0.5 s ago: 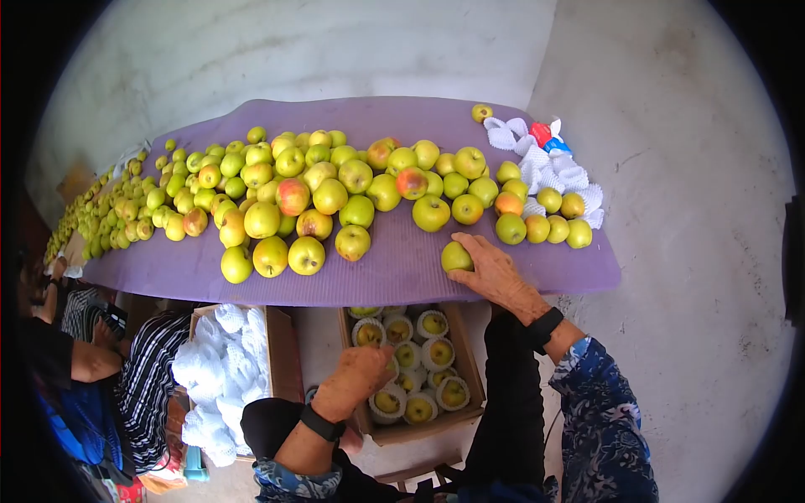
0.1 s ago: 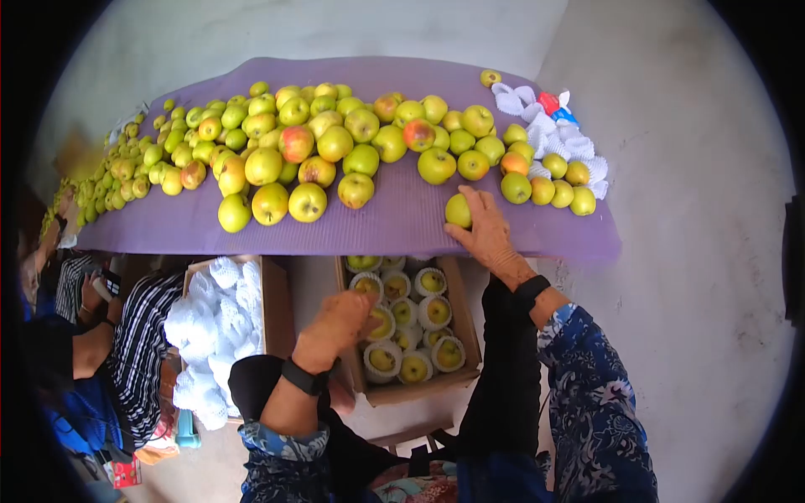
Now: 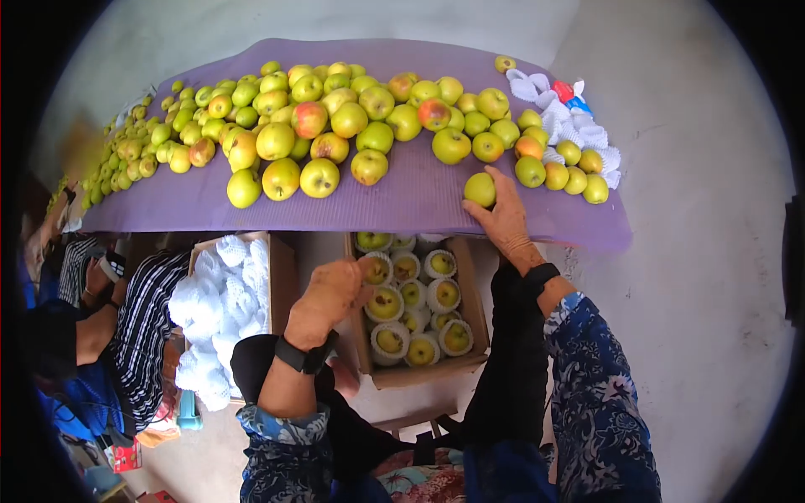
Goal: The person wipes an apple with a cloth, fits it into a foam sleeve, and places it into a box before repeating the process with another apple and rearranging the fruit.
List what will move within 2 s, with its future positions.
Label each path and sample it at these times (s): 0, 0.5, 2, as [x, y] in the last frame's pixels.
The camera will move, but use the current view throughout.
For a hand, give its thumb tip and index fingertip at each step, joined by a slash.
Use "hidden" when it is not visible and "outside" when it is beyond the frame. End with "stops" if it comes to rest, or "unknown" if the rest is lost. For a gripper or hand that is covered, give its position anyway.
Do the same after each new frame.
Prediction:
left hand: [372, 293]/[365, 274] [394, 325]/[395, 309] [226, 305]/[217, 297]
right hand: [467, 205]/[489, 169] [473, 190]/[496, 171] [474, 193]/[495, 169]

